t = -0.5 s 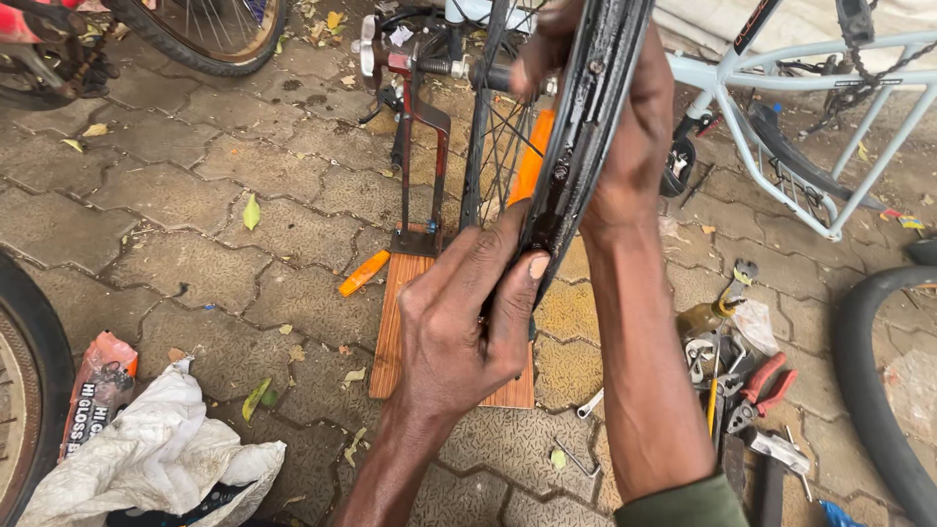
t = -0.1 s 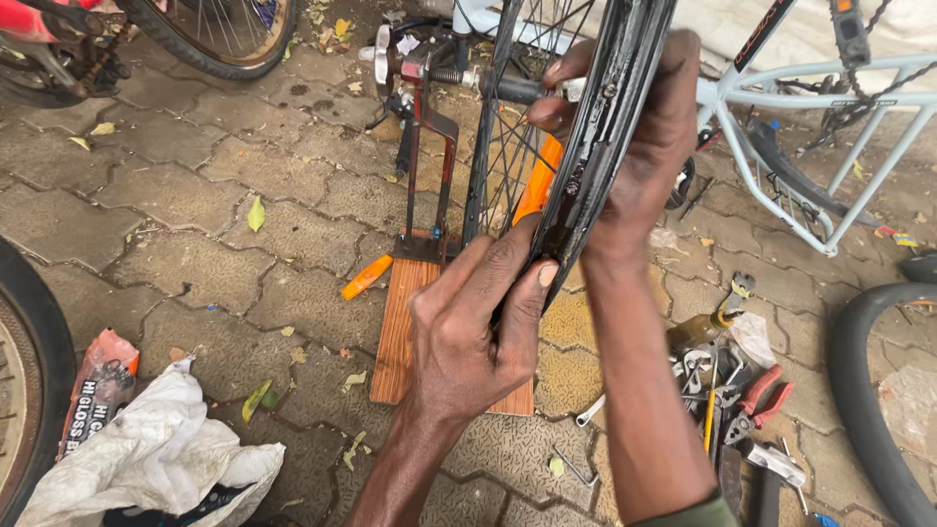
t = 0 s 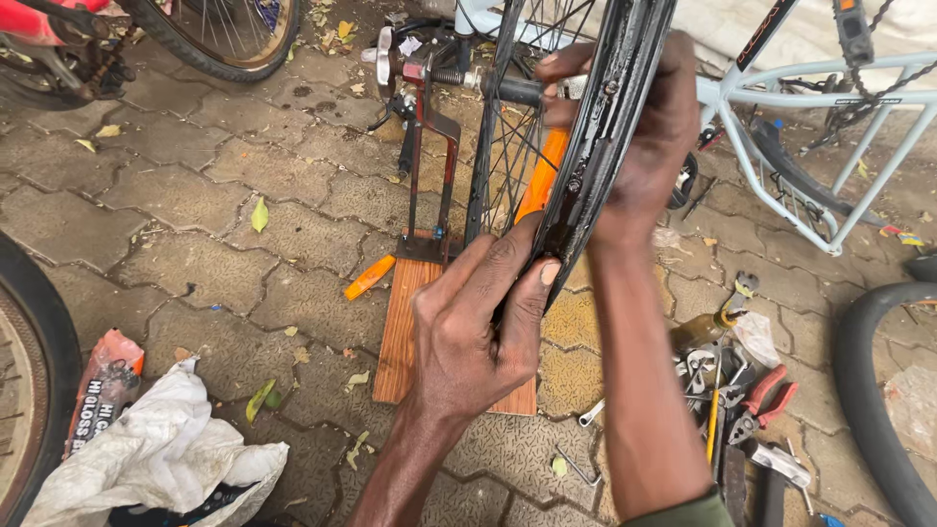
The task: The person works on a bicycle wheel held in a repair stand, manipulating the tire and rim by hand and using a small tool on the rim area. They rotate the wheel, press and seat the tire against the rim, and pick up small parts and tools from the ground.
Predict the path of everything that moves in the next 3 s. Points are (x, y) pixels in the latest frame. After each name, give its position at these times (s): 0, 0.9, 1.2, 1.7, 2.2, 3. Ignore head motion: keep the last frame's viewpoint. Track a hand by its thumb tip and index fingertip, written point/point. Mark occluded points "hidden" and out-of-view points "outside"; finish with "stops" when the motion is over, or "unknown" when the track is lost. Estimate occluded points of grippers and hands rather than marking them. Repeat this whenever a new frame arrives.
black bicycle wheel with orange reflector: (577, 132) (576, 136) (564, 194) (584, 236) stops
round silver spoke wrench: (572, 88) (361, 340) (361, 340) (361, 340) (376, 383) (397, 441)
left hand: (540, 259)/(534, 209) (563, 242)/(553, 189) (481, 306)/(493, 304) (271, 248)/(269, 241) (194, 313)/(184, 296) (409, 345)/(410, 351)
right hand: (573, 99)/(606, 56) (603, 103)/(614, 70) (615, 258)/(624, 252) (532, 403)/(531, 397) (516, 447)/(512, 444) (474, 413)/(448, 435)

